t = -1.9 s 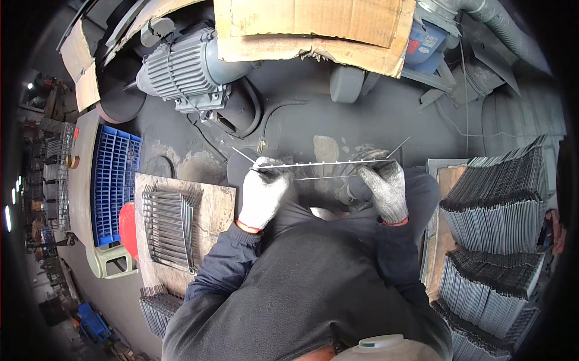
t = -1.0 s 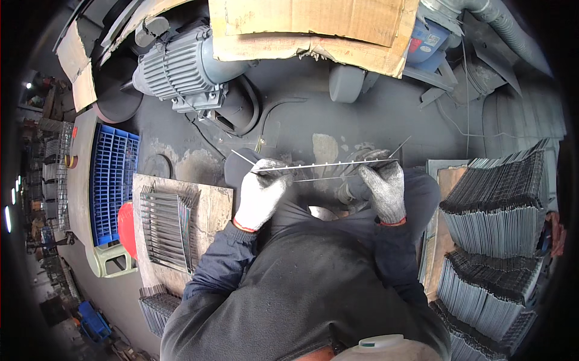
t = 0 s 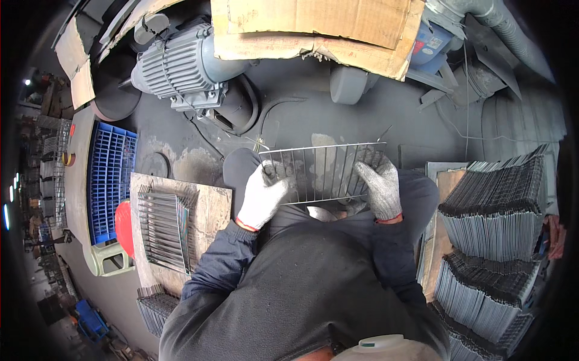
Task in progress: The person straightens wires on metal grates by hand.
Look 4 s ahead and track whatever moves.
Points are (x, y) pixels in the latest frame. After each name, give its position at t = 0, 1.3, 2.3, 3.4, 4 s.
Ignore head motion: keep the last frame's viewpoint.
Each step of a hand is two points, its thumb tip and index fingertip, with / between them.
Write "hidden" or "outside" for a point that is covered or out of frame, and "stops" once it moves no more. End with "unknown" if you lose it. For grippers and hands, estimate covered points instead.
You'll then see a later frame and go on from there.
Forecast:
metal wire grate: (322, 173) (356, 142) (276, 154) (334, 158) (332, 177)
left hand: (289, 178)/(283, 176) (324, 136)/(327, 135) (245, 156)/(243, 154) (294, 162)/(283, 157) (300, 176)/(288, 166)
right hand: (358, 164)/(358, 154) (393, 151)/(394, 139) (317, 152)/(335, 126) (404, 166)/(411, 149) (368, 165)/(373, 155)

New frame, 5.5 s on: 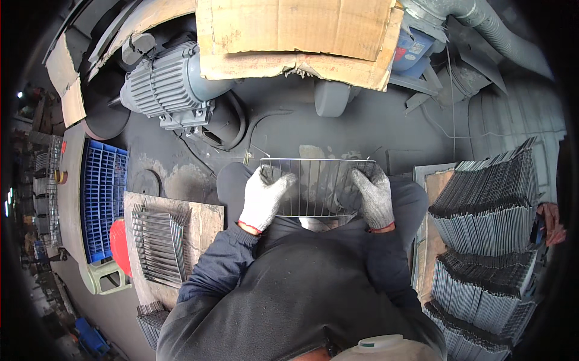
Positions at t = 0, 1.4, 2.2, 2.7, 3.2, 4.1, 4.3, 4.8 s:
metal wire grate: (318, 188) (350, 159) (346, 155) (355, 157) (354, 156) (295, 153) (341, 152) (329, 179)
left hand: (291, 178)/(283, 176) (327, 141)/(325, 139) (312, 148)/(308, 147) (325, 147)/(320, 149) (324, 143)/(322, 143) (266, 141)/(272, 143) (313, 140)/(314, 145) (300, 176)/(298, 170)
right hand: (353, 173)/(355, 162) (383, 158)/(386, 151) (376, 146)/(374, 144) (390, 145)/(386, 141) (386, 147)/(384, 142) (338, 142)/(336, 145) (385, 148)/(378, 144) (369, 176)/(370, 164)

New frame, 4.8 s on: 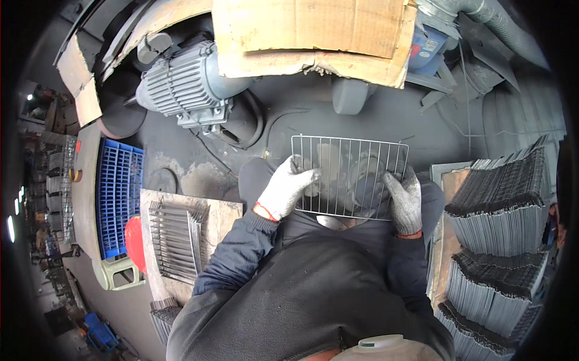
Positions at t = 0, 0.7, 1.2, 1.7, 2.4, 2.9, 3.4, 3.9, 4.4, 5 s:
metal wire grate: (347, 177) (336, 180) (325, 167) (349, 146) (325, 158) (330, 151) (336, 175) hidden (549, 188) (549, 190)
left hand: (319, 173)/(317, 168) (301, 184)/(300, 176) (291, 172)/(291, 162) (316, 135)/(323, 135) (296, 155)/(299, 150) (303, 149)/(302, 142) (289, 174)/(292, 166) (323, 172)/(326, 178) (321, 175)/(322, 179) (230, 171)/(228, 164)
right hand: (387, 174)/(388, 161) (373, 181)/(375, 168) (368, 166)/(363, 160) (393, 145)/(385, 144) (366, 154)/(363, 150) (369, 154)/(366, 151) (372, 180)/(368, 173) unknown

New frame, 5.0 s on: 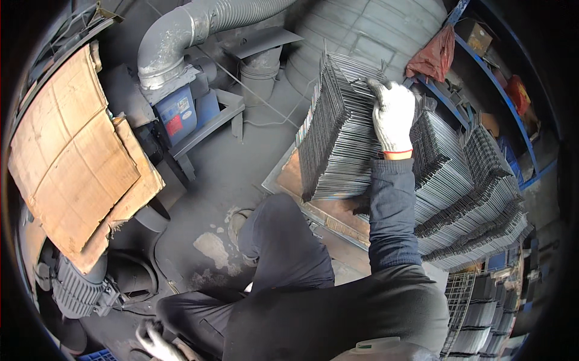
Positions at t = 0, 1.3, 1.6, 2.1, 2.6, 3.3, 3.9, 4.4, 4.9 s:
left hand: (149, 323)/(146, 319) outside outside outside outside (152, 287)/(135, 287) (164, 267)/(166, 268) stops
right hand: (380, 94)/(370, 81) (361, 107)/(369, 101) (363, 99)/(371, 103) (370, 101)/(376, 103) (382, 104)/(387, 100) (201, 229)/(201, 233) (199, 227)/(197, 223) stops

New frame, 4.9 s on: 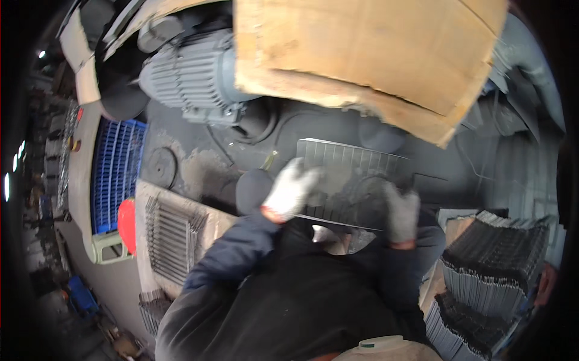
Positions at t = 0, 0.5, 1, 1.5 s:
metal wire grate: (349, 185) (345, 184) (325, 181) (334, 182)
left hand: (318, 169)/(315, 162) (322, 169)/(325, 165) (300, 164)/(307, 171) (305, 164)/(304, 171)
right hand: (387, 184)/(387, 176) (395, 178)/(391, 169) (372, 176)/(367, 172) (379, 178)/(376, 171)

